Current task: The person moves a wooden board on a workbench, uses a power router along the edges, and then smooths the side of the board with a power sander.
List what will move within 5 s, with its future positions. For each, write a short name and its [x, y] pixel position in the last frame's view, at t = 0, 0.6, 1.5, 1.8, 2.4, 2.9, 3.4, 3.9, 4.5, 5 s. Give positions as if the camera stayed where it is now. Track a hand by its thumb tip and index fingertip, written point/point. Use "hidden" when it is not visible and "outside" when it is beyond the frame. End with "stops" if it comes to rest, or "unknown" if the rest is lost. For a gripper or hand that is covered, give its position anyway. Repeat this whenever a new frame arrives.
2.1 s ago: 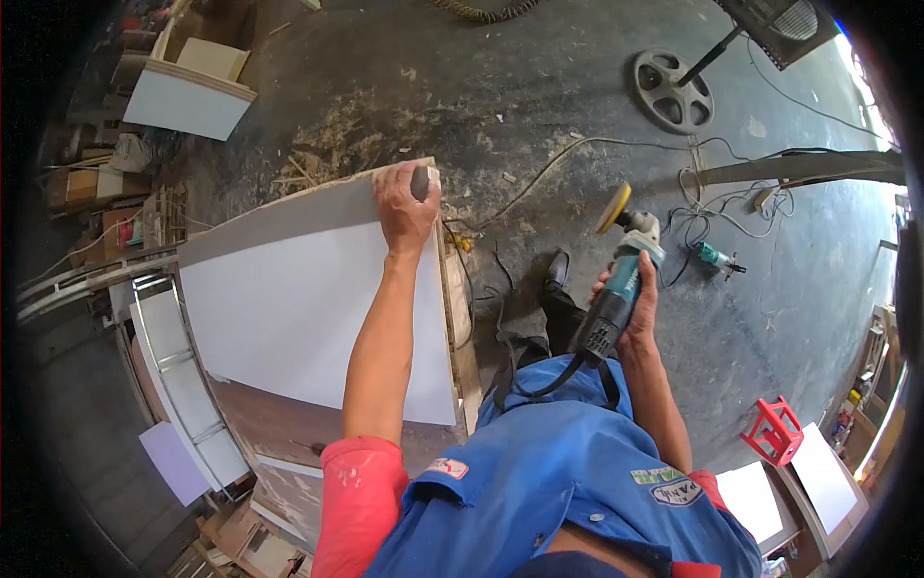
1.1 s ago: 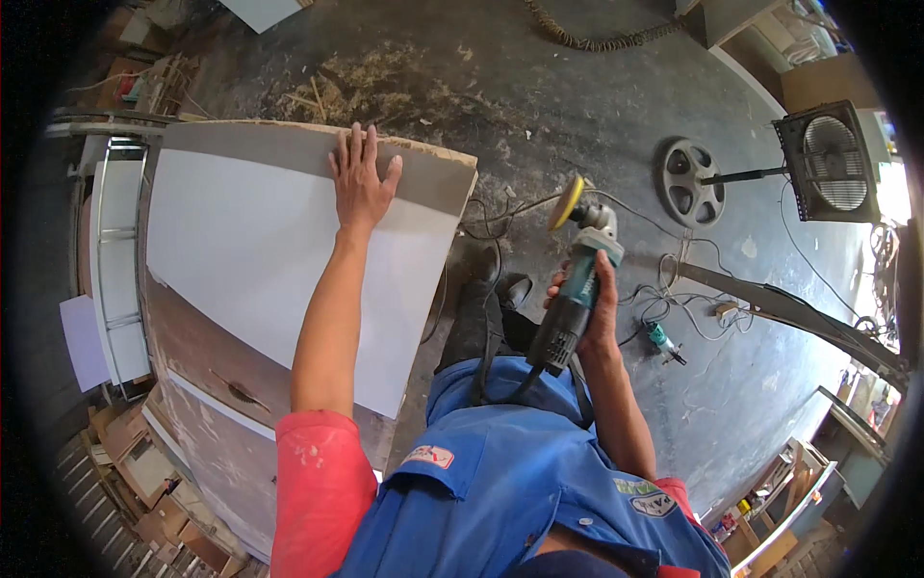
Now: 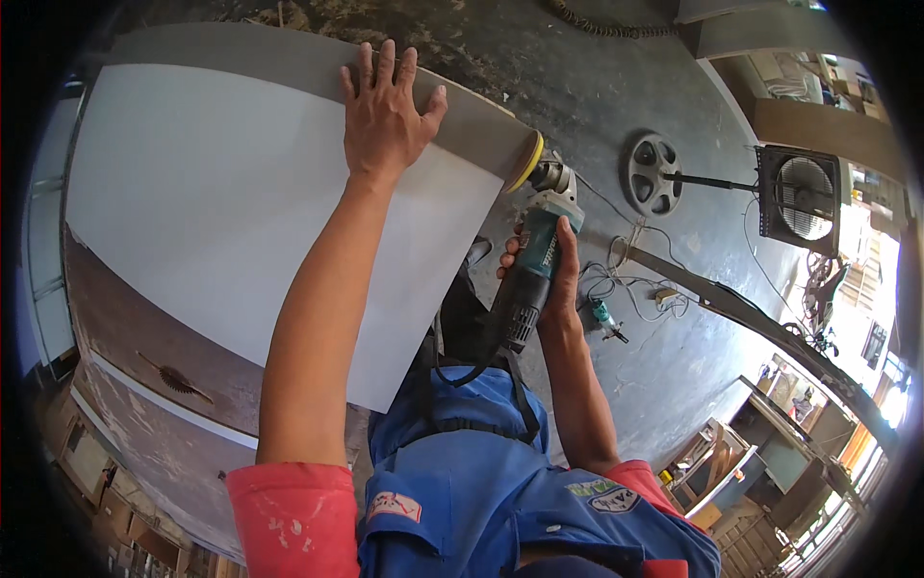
teal power sander with yellow disc: [539, 244] [540, 239] [513, 280] [536, 289] [537, 283] [534, 248] [540, 241] [534, 250] [531, 259] [546, 241]
left hand: [439, 89]/[410, 50] [437, 91]/[412, 52] [440, 118]/[445, 68] [503, 127]/[501, 106] [435, 93]/[432, 54] [436, 100]/[417, 55] [444, 102]/[425, 56] stops
right hand: [569, 218]/[523, 227] [568, 213]/[525, 226] [533, 261]/[499, 271] [557, 271]/[521, 279] [561, 263]/[523, 266] [561, 223]/[517, 235] [569, 215]/[524, 226] [562, 224]/[519, 236] [559, 233]/[516, 245] [574, 213]/[531, 224]

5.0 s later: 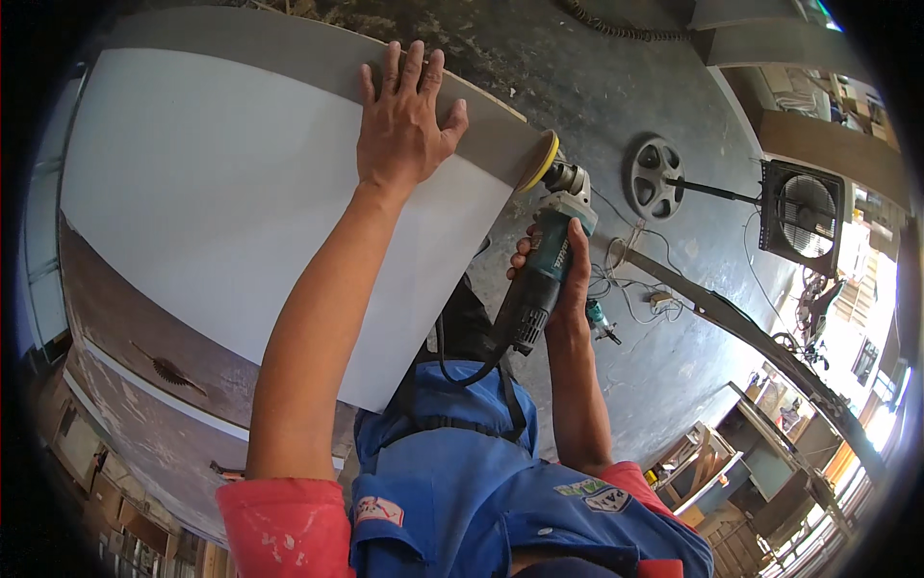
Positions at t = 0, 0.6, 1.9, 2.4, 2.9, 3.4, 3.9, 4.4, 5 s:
teal power sander with yellow disc: [550, 247] [514, 290] [574, 332] [577, 333] [584, 332] [547, 277] [540, 269] [548, 252] [546, 252]
white board with grey strip: [245, 171] [245, 171] [268, 172] [257, 182] [243, 176] [227, 169] stops
right hand: [580, 221]/[535, 229] [543, 267]/[503, 277] [604, 325]/[570, 317] [609, 326]/[575, 319] [619, 324]/[580, 313] [580, 256]/[532, 261] [575, 244]/[524, 254] [581, 227]/[532, 236] [576, 227]/[529, 236]

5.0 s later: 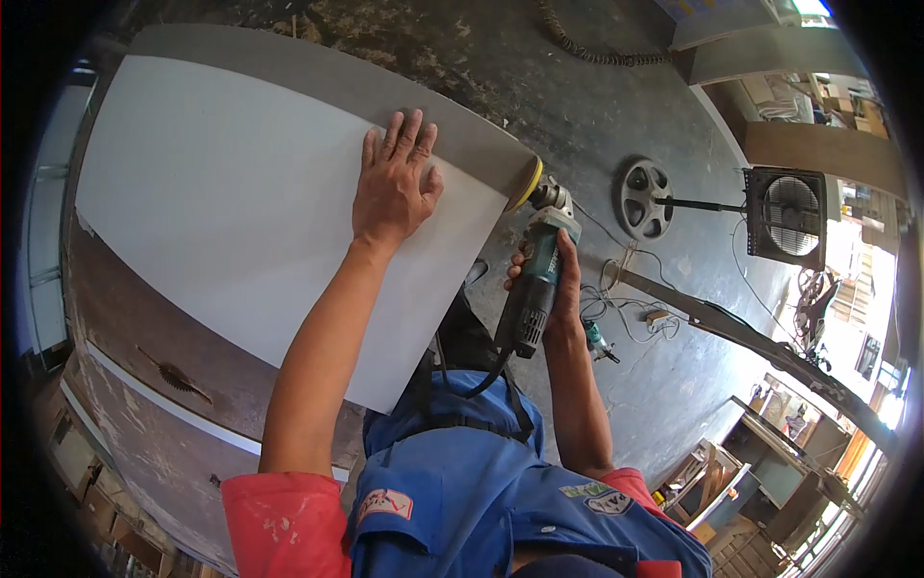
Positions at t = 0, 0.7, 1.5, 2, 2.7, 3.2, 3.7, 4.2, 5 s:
teal power sander with yellow disc: [541, 256] [514, 289] [658, 297] [680, 221] [651, 111] [580, 17] [549, 7] [582, 93] [569, 88]
white board with grey strip: [254, 173] [254, 173] [251, 179] [242, 203] [246, 212] [238, 215] [243, 214] [263, 209] [263, 209]
right hand: [567, 231]/[526, 243] [540, 266]/[504, 281] [683, 293]/[655, 284] [702, 207]/[677, 205] [665, 89]/[644, 98] outside/[571, 13] outside/[533, 14] [561, 59]/[571, 103] [545, 62]/[560, 104]

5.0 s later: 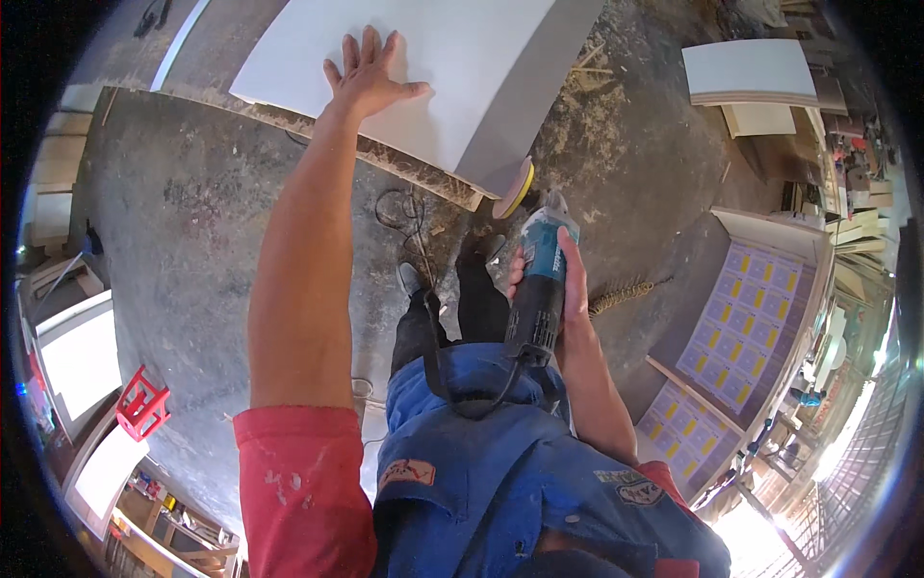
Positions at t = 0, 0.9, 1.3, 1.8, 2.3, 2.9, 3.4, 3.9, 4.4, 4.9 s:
teal power sander with yellow disc: [544, 257] [578, 172] [600, 125] [622, 61] [642, 18] outside outside outside outside outside
left hand: [423, 92]/[394, 33] [411, 101]/[381, 41] [411, 108]/[375, 45] [400, 101]/[353, 57] [433, 34]/[390, 4] outside outside outside outside outside
right hand: [568, 229]/[524, 250] [599, 145]/[565, 166] [620, 99]/[585, 119] [639, 44]/[612, 54] [654, 6]/[634, 13] outside outside outside outside outside

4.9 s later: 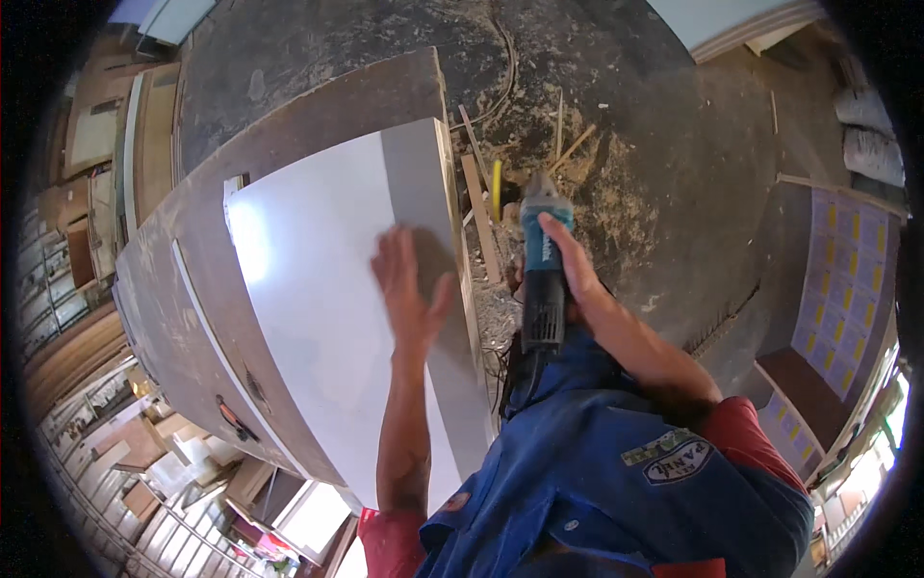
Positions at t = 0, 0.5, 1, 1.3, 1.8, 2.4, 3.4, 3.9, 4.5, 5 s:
teal power sander with yellow disc: [543, 249] [575, 245] [513, 195] [513, 216] [524, 305] [528, 403] [528, 496] [528, 522] [566, 515] [634, 490]
white board with grey strip: [355, 315] [355, 315] [355, 315] [355, 315] [355, 315] [355, 315] [355, 315] [355, 315] [355, 315] [343, 334]
left hand: [431, 270]/[398, 234] [436, 171]/[417, 134] [479, 387]/[463, 363] [430, 447]/[401, 447] [412, 467]/[385, 470] [444, 473]/[386, 461] [435, 459]/[380, 449] [467, 499]/[428, 484] [498, 490]/[482, 484] [468, 431]/[460, 418]
right hand: [546, 216]/[529, 251] [584, 213]/[562, 240] [511, 158]/[500, 202] [510, 177]/[499, 220] [524, 275]/[510, 303] [530, 385]/[516, 400] [529, 491]/[520, 492] [529, 518]/[521, 517] [578, 511]/[561, 511] [656, 484]/[634, 486]

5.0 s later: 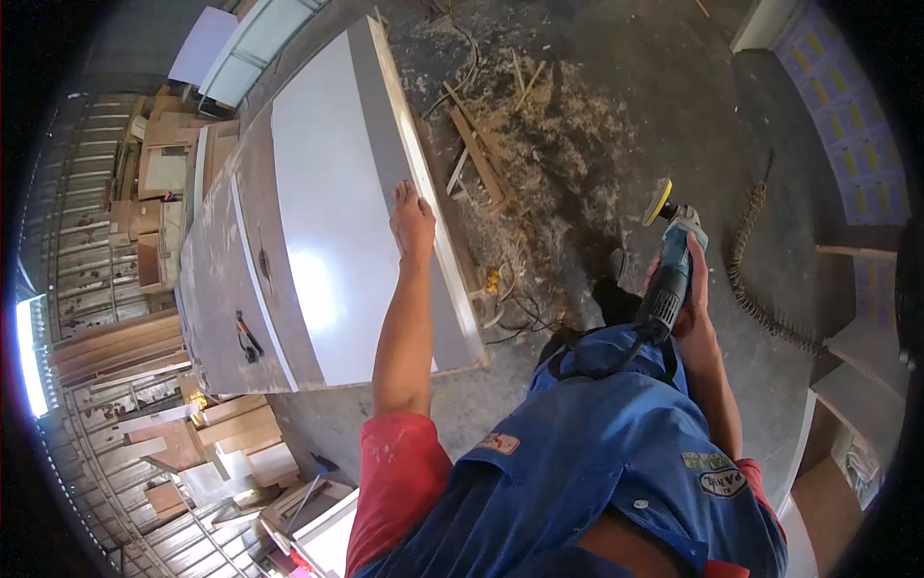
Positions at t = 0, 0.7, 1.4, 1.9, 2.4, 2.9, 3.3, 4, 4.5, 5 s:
teal power sander with yellow disc: [671, 263] [586, 267] [539, 334] [526, 346] [531, 362] [521, 336] [501, 270] [465, 169] [449, 109] [438, 69]
white board with grey strip: [354, 220] [374, 222] [401, 211] stops
left hand: [423, 201]/[412, 184] [446, 225]/[429, 198] [409, 310]/[383, 298] [406, 306]/[378, 297] [406, 304]/[378, 294] [406, 306]/[378, 296] [406, 310]/[376, 303] [396, 319]/[368, 321] [402, 329]/[373, 330] [395, 323]/[371, 338]
right hand: [695, 232]/[667, 253] [593, 230]/[575, 263] [533, 301]/[525, 332] [523, 314]/[513, 349] [526, 331]/[518, 365] [514, 305]/[509, 339] [491, 238]/[490, 276] [453, 139]/[459, 175] [440, 83]/[440, 115] [431, 49]/[431, 75]

